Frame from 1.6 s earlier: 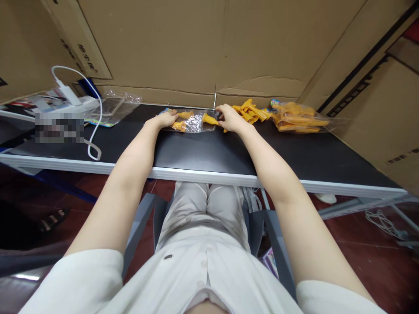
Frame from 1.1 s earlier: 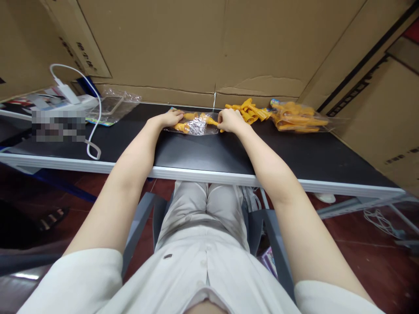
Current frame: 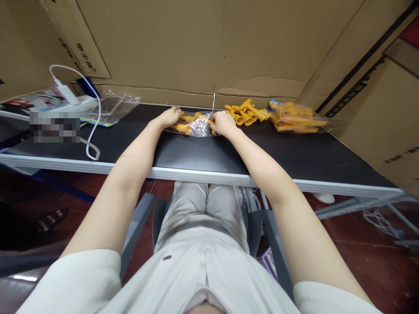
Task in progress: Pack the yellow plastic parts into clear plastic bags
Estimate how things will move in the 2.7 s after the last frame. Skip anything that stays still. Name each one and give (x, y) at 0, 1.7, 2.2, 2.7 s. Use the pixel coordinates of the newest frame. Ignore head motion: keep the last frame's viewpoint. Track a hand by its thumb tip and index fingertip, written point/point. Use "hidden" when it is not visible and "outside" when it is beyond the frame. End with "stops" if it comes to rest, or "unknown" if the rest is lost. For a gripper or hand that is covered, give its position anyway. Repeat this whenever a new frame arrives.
yellow plastic part: hidden (219, 106) (218, 123) (206, 118)
right hand: (214, 124)/(211, 124) (219, 111)/(217, 102) (226, 129)/(222, 125) (209, 123)/(211, 121)

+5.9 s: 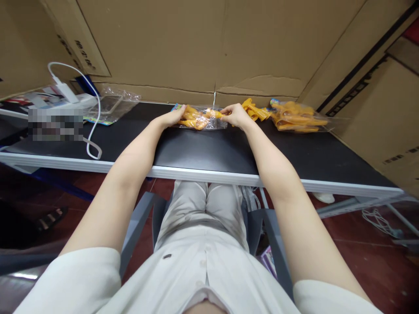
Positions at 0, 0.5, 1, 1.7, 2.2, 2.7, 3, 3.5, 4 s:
clear plastic bag with printed header: hidden (199, 119) (200, 119) (199, 120) (198, 120) (200, 125) (199, 129) (199, 133) (201, 134)
yellow plastic part: (216, 114) (208, 122) hidden hidden hidden hidden hidden hidden hidden
right hand: (217, 121)/(218, 116) (210, 118)/(208, 112) (206, 116)/(210, 112) (208, 117)/(209, 111) (211, 99)/(214, 107) (226, 107)/(222, 106) (224, 106)/(228, 102) (221, 113)/(222, 112) (223, 117)/(224, 113)

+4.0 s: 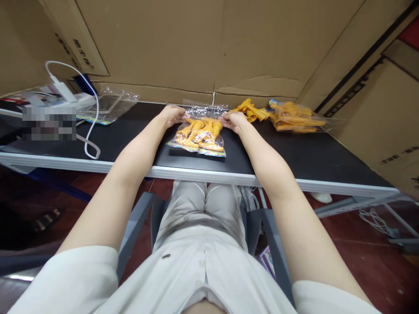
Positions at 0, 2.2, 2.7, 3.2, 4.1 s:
clear plastic bag with printed header: (200, 133) (226, 93) (315, 83) (304, 106) (304, 106)
left hand: (186, 114)/(183, 110) (185, 93)/(186, 96) (189, 99)/(189, 100) (187, 107)/(190, 105) (153, 92)/(145, 82)
right hand: (223, 117)/(224, 113) (244, 82)/(244, 84) (249, 90)/(254, 81) (269, 94)/(288, 62) (238, 126)/(236, 118)

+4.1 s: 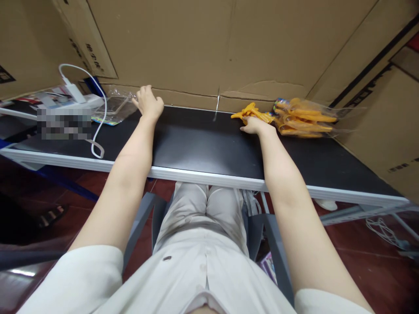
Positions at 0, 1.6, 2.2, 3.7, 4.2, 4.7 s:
clear plastic bag with printed header: (117, 107) hidden (156, 111) (194, 118) (190, 116) (188, 115)
yellow plastic part: (242, 114) (242, 114) (242, 114) hidden (229, 110) (228, 122)

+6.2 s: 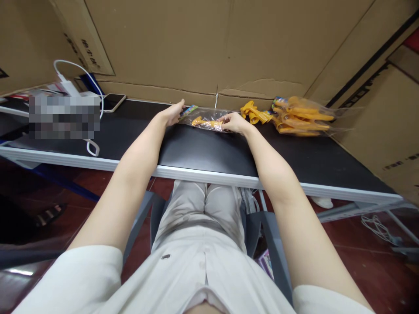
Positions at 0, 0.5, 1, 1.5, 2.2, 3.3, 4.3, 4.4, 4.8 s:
yellow plastic part: (207, 123) (202, 123) (199, 123) (196, 124) (191, 120) (189, 119) (194, 120) (196, 121) (202, 124)
yellow plastic part: hidden hidden hidden hidden hidden hidden (221, 116) (219, 118) (212, 116)
left hand: (185, 98)/(189, 105) (193, 95)/(196, 107) (195, 97)/(199, 110) unknown
right hand: (217, 131)/(215, 125) (208, 129)/(211, 124) (204, 131)/(206, 125) (211, 128)/(211, 122) (247, 122)/(253, 120) unknown

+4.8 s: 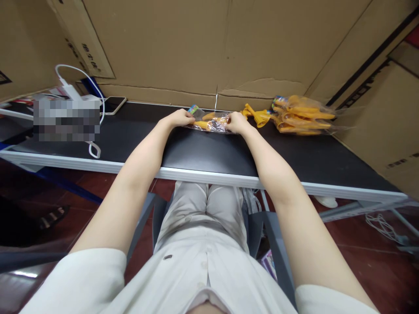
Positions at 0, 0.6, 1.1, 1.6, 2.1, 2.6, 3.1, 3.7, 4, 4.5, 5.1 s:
clear plastic bag with printed header: (209, 120) (213, 121) (211, 121) (210, 121) (212, 122) (212, 122) (208, 120) (196, 117) (196, 117) (197, 117) (199, 119)
yellow plastic part: (202, 125) (205, 127) (204, 125) (203, 125) (204, 125) (204, 125) (196, 124) (186, 121) stops
yellow plastic part: (212, 117) (209, 118) (206, 117) (205, 118) (208, 115) (209, 115) (201, 113) (189, 111) stops
yellow plastic part: (261, 118) (261, 118) (261, 118) (261, 118) (261, 118) (261, 118) (259, 116) (258, 113) (258, 103) (250, 95) (227, 123)
left hand: (194, 122)/(190, 124) (199, 121)/(195, 124) (196, 114)/(195, 122) (198, 112)/(195, 120) (195, 116)/(196, 119) (195, 116)/(194, 119) (185, 116)/(184, 117) (175, 114)/(170, 111) (177, 115)/(171, 112) (175, 114)/(171, 112) (178, 112)/(171, 108)
right hand: (222, 128)/(225, 124) (217, 127)/(221, 124) (212, 122)/(219, 119) (212, 123)/(220, 122) (214, 122)/(219, 117) (216, 122)/(216, 119) (249, 111)/(245, 108) (255, 119)/(257, 113) (253, 100)/(256, 98) (242, 98)/(243, 92) (226, 129)/(228, 121)

